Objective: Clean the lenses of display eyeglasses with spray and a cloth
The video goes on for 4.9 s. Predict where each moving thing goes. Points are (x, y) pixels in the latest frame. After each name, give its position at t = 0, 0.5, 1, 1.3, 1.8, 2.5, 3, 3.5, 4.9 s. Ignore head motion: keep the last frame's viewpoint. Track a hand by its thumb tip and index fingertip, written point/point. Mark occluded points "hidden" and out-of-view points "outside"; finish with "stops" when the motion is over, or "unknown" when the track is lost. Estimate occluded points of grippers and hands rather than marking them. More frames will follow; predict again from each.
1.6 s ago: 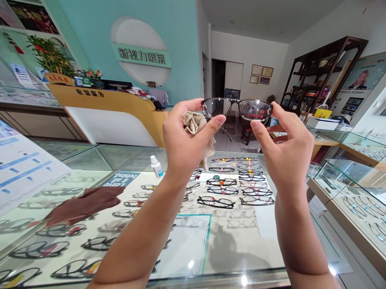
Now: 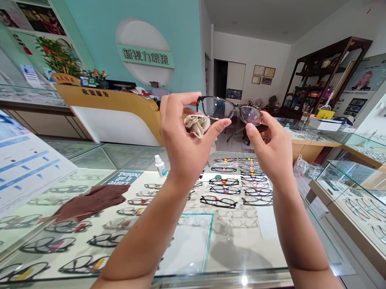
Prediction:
left hand: (232, 122)/(202, 99) (232, 120)/(202, 99) (225, 116)/(203, 97) (223, 115)/(205, 98) (224, 117)/(206, 99) (226, 119)/(193, 91) (226, 119)/(203, 96) (229, 119)/(203, 95) (230, 127)/(198, 94)
right hand: (245, 124)/(249, 113) (247, 122)/(256, 108) (250, 123)/(258, 105) (253, 121)/(260, 102) (252, 122)/(263, 99) (247, 122)/(248, 106) (252, 122)/(265, 94) (253, 123)/(267, 90) (281, 111)/(265, 107)

